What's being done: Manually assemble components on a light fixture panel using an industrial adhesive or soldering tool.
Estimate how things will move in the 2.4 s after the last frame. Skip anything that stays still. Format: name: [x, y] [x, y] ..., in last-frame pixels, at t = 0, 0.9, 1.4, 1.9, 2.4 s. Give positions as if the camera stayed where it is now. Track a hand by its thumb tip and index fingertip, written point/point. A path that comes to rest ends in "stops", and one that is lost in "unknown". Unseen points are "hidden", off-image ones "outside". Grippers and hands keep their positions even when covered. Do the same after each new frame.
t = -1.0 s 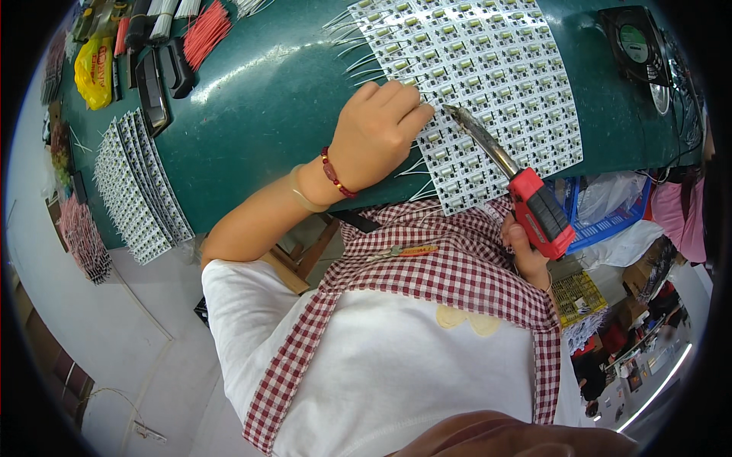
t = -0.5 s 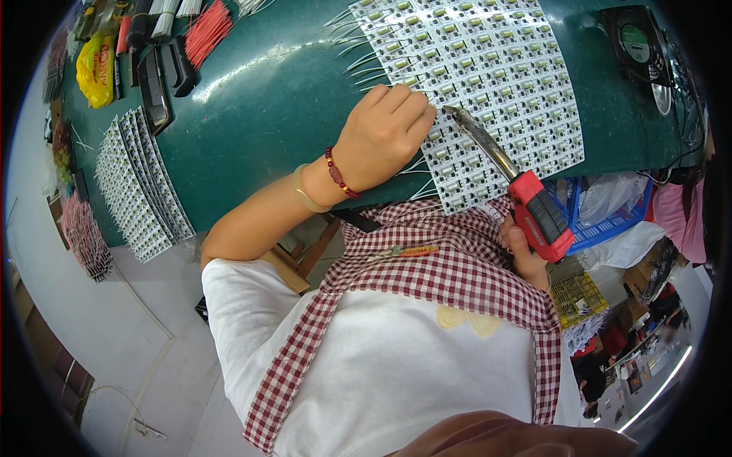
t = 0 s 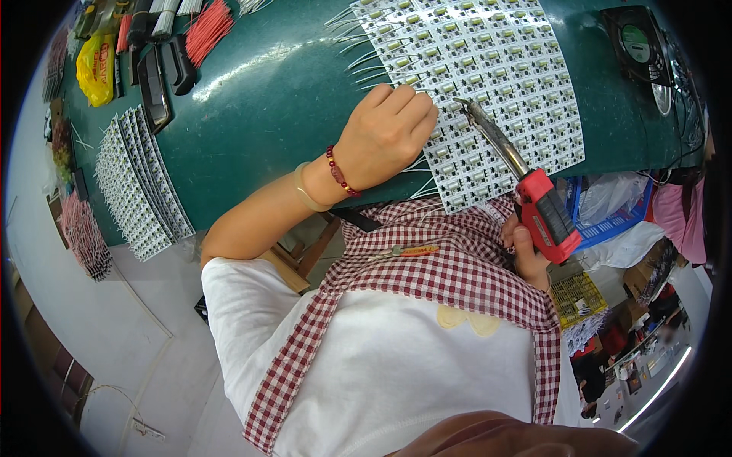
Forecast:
red soldering gun: [540, 200] [578, 181] [588, 172] [605, 179] [584, 127]
small bunch of white wires: hidden hidden hidden outside [528, 142]
left hand: [417, 125]/[434, 110] outside outside outside [518, 139]/[514, 141]
right hand: [510, 229]/[505, 221] [550, 211]/[552, 176] [564, 199]/[562, 168] [582, 202]/[580, 172] [534, 157]/[544, 137]

